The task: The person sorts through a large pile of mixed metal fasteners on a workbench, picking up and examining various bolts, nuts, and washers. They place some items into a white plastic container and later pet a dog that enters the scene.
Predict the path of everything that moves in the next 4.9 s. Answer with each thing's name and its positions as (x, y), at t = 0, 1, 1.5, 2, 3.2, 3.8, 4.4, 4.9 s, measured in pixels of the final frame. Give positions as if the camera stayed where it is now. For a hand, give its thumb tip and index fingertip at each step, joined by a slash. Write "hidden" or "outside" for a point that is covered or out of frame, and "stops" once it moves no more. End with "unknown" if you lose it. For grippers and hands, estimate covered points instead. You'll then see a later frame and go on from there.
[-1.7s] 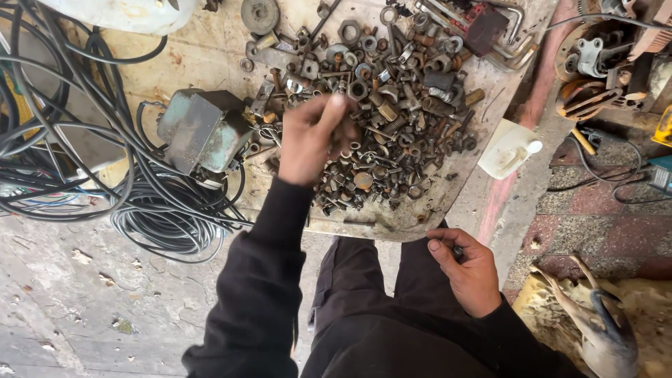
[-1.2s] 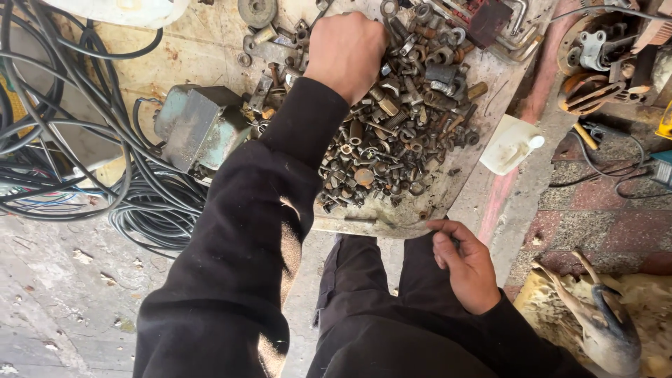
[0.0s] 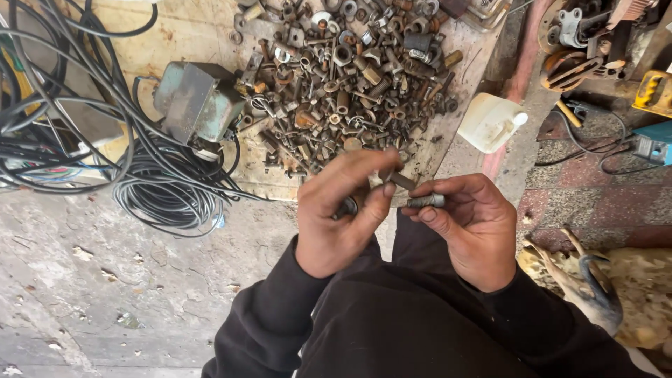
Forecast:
short silver bolt: (426, 201) (446, 185) hidden hidden hidden (429, 247) hidden hidden
small bunch of dark bolts: hidden hidden hidden hidden (283, 178) (275, 217) (293, 175) (307, 143)
right hand: (428, 210)/(437, 188) (450, 191)/(460, 176) (519, 179)/(528, 153) (504, 121)/(506, 103) unknown

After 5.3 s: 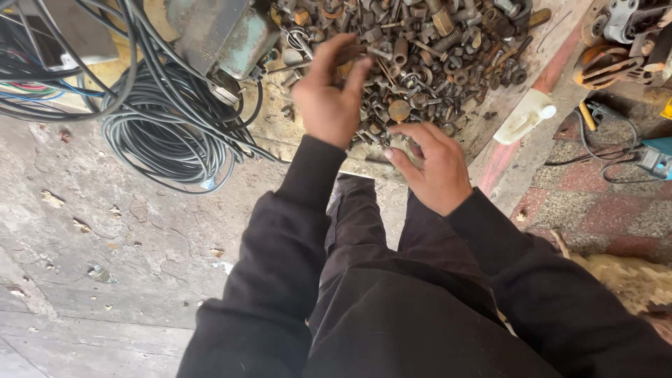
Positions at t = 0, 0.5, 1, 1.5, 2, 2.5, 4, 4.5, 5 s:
short silver bolt: hidden (451, 181) (453, 185) (448, 185) (453, 188) (455, 190) (459, 196) (448, 192) (447, 191)
small bunch of dark bolts: (357, 53) outside hidden hidden hidden hidden hidden hidden hidden
handful of bolts and washers: hidden hidden hidden hidden hidden hidden (323, 36) (354, 63) (368, 65)
left hand: (366, 62)/(354, 38) outside unknown
right hand: (389, 154)/(392, 131) (421, 179)/(424, 163) (423, 182)/(425, 169) (419, 183)/(422, 172) (423, 186)/(424, 173) (428, 187)/(429, 175) (430, 190)/(429, 180) (421, 190)/(420, 182) (419, 190)/(418, 181)

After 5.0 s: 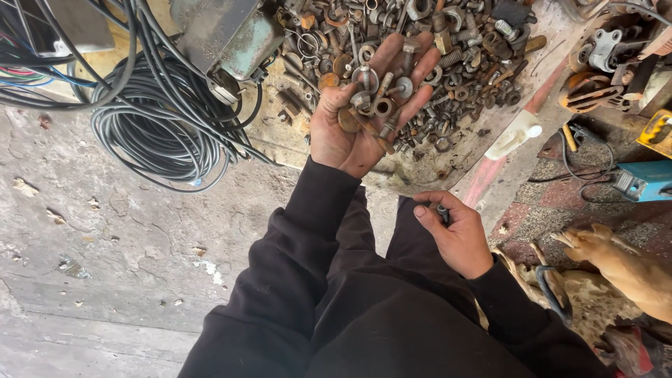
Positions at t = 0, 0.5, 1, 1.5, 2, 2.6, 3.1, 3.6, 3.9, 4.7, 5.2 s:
short silver bolt: (443, 214) (442, 213) (440, 212) (443, 212) (445, 212) (445, 213) (435, 218) (432, 217) (428, 207) (417, 178) hidden
handful of bolts and washers: (380, 97) (386, 100) (388, 104) outside hidden hidden hidden hidden hidden hidden hidden
slim grey bolt: (324, 161) (324, 161) (324, 161) (324, 161) (324, 161) (316, 159) (310, 157) (303, 172) (276, 161) (328, 162) (360, 166)
short hex bolt: hidden hidden hidden hidden hidden hidden hidden (292, 135) (292, 135) (323, 152) (365, 164)
thin dark metal pin: (377, 172) (377, 172) (377, 172) (377, 172) (377, 172) (377, 172) (377, 172) (377, 172) (377, 172) (384, 162) (391, 143)
left hand: (349, 85)/(397, 40) (356, 92)/(410, 41) (359, 99)/(415, 41) outside unknown
right hand: (417, 212)/(416, 202) (415, 210)/(414, 201) (413, 210)/(413, 200) (417, 210)/(415, 199) (419, 209)/(418, 198) (421, 209)/(420, 199) (412, 213)/(410, 207) (409, 207)/(404, 199) (382, 193)/(387, 177) (390, 176)/(386, 170) (399, 155)/(396, 150)

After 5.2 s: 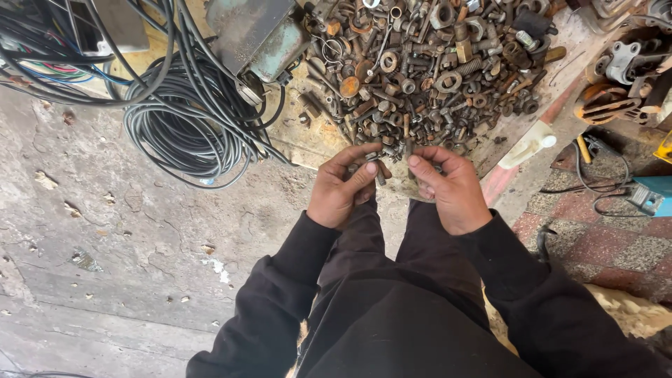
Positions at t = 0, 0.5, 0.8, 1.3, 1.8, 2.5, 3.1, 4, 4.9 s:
slim grey bolt: (377, 170) (378, 173) (368, 184) (322, 131) hidden hidden hidden hidden hidden
short hex bolt: (382, 168) (376, 169) (362, 189) (319, 135) hidden hidden hidden hidden hidden
thin dark metal pin: (407, 150) (421, 119) (409, 149) hidden hidden hidden hidden hidden hidden
handful of bolts with large hex nut: hidden hidden hidden hidden hidden hidden (404, 33) (365, 60) (388, 98)
left hand: (374, 167)/(379, 144) (378, 167)/(381, 152) (365, 162)/(374, 158) (296, 91)/(325, 110) unknown
right hand: (415, 162)/(412, 157) (425, 128)/(422, 128) (416, 146)/(412, 143) (385, 179)/(378, 149) (441, 198)/(430, 191) (454, 196)/(445, 190) (457, 193)/(449, 187) (461, 192)/(448, 189) (447, 197)/(434, 196)

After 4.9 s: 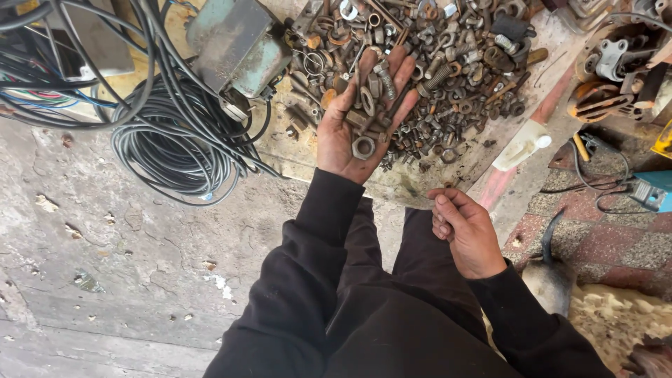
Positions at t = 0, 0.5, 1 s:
handful of bolts with large hex nut: (373, 108) (275, 23) hidden
left hand: (348, 83)/(374, 48) outside outside

